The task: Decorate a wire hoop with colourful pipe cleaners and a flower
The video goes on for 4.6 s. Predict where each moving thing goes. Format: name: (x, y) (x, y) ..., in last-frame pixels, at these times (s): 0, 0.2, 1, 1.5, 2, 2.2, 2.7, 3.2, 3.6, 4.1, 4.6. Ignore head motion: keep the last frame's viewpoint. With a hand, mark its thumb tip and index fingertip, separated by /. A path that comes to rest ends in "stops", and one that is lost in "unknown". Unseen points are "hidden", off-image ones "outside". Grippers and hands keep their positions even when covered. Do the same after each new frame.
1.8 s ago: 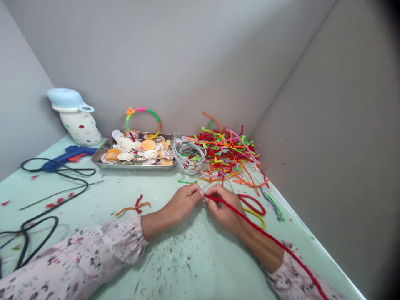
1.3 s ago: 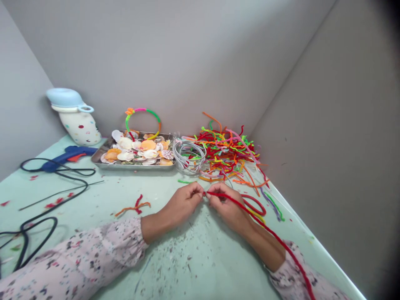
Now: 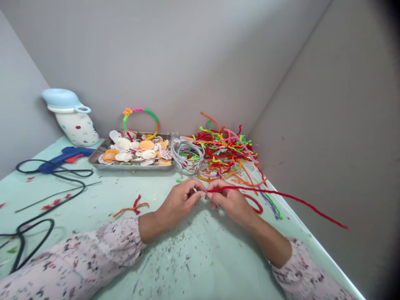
long red pipe cleaner: (270, 192) (274, 191) (254, 169) (247, 170) (277, 212) (274, 219) (265, 193) (245, 229) (271, 220) (251, 232) (266, 225)
silver wire hoop: (208, 196) (211, 198) (212, 198) (211, 199) (205, 195) (210, 186) (212, 183) (215, 179) (211, 181) hidden hidden

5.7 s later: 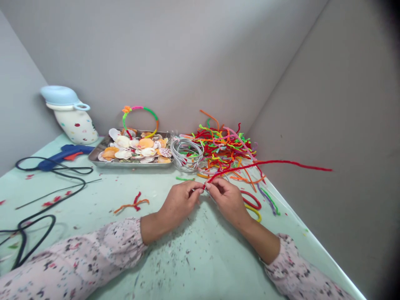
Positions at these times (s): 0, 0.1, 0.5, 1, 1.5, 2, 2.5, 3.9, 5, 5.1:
long red pipe cleaner: (264, 163) (263, 162) (260, 163) (259, 163) (264, 166) (281, 189) (224, 245) (214, 246) stops
left hand: (202, 190)/(208, 189) (202, 190)/(207, 190) (203, 190)/(207, 191) (202, 190)/(204, 196) (202, 190)/(203, 196) (201, 190)/(202, 196) (200, 190)/(201, 195) (203, 194)/(203, 201) (204, 194)/(203, 198) (203, 194)/(203, 198)
right hand: (209, 184)/(207, 190) (209, 185)/(207, 190) (208, 185)/(208, 190) (207, 186)/(208, 192) (207, 186)/(208, 193) (207, 190)/(204, 193) (209, 198)/(200, 192) (207, 191)/(205, 193) stops

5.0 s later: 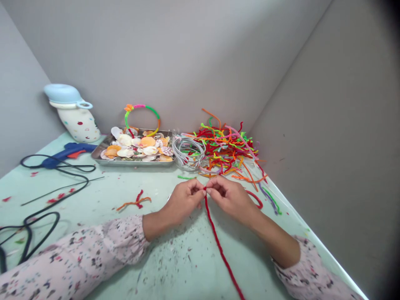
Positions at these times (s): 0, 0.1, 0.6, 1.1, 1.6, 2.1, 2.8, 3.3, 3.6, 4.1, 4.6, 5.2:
long red pipe cleaner: (219, 244) (219, 244) (220, 244) (222, 245) (226, 246) (225, 245) (226, 230) (242, 231) (257, 224) (262, 199) (267, 212) (259, 198)
silver wire hoop: hidden hidden hidden hidden hidden hidden (212, 173) (223, 174) (224, 175) (227, 177) (224, 174) (228, 165)
left hand: (206, 192)/(205, 196) (205, 192)/(205, 196) (204, 194)/(204, 199) (206, 195)/(206, 198) (206, 196)/(208, 199) (209, 190)/(204, 198) (197, 174)/(192, 182) (204, 181)/(201, 189) (204, 181)/(201, 189) (206, 184)/(202, 191) (205, 188)/(203, 192) (207, 190)/(203, 193)

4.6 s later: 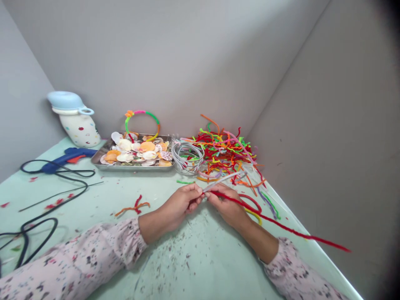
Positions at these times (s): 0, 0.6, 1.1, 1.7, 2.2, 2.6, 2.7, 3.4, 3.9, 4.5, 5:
long red pipe cleaner: (266, 217) (257, 203) (254, 198) (231, 178) (227, 181) stops
silver wire hoop: (223, 178) (226, 170) (227, 174) (221, 174) (219, 178) (222, 180) (222, 181) (223, 187) (225, 191) (227, 193) (227, 194)

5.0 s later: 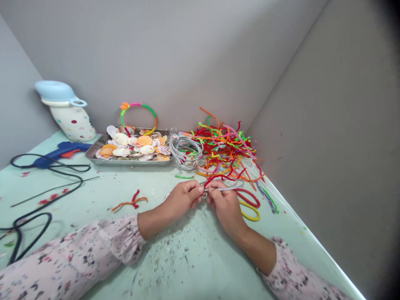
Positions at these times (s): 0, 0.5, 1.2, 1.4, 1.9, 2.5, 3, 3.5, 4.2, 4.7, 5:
long red pipe cleaner: (224, 176) (217, 164) (221, 162) (226, 145) (226, 162) (222, 150) (223, 149) (253, 157) (277, 194) (250, 234) (228, 243)
silver wire hoop: (226, 188) (217, 174) (215, 183) (215, 185) (205, 192) (206, 190) (205, 189) (204, 190) hidden hidden hidden
left hand: (206, 188)/(201, 198) (197, 177)/(197, 186) (204, 190)/(202, 199) (204, 191)/(201, 200) (204, 188)/(201, 197) (201, 189)/(201, 196) (199, 188)/(199, 196) stops
right hand: (211, 189)/(206, 192) (224, 183)/(224, 178) (216, 184)/(211, 182) (216, 185)/(214, 165) (211, 192)/(206, 196) (209, 191)/(205, 191) (208, 191)/(205, 193) (209, 190)/(206, 193) (210, 189)/(202, 188) (211, 190)/(203, 190) (212, 192)/(203, 193)

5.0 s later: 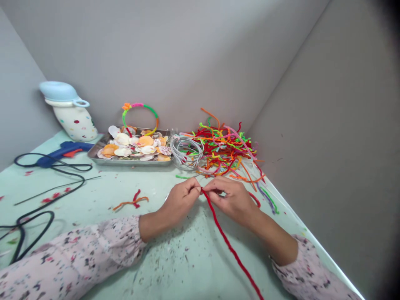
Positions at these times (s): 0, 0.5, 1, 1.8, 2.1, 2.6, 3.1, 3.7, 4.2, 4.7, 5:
long red pipe cleaner: (228, 243) (225, 243) (219, 244) (218, 246) (220, 245) (220, 245) (221, 246) (222, 248) (222, 247) (223, 249) (222, 251)

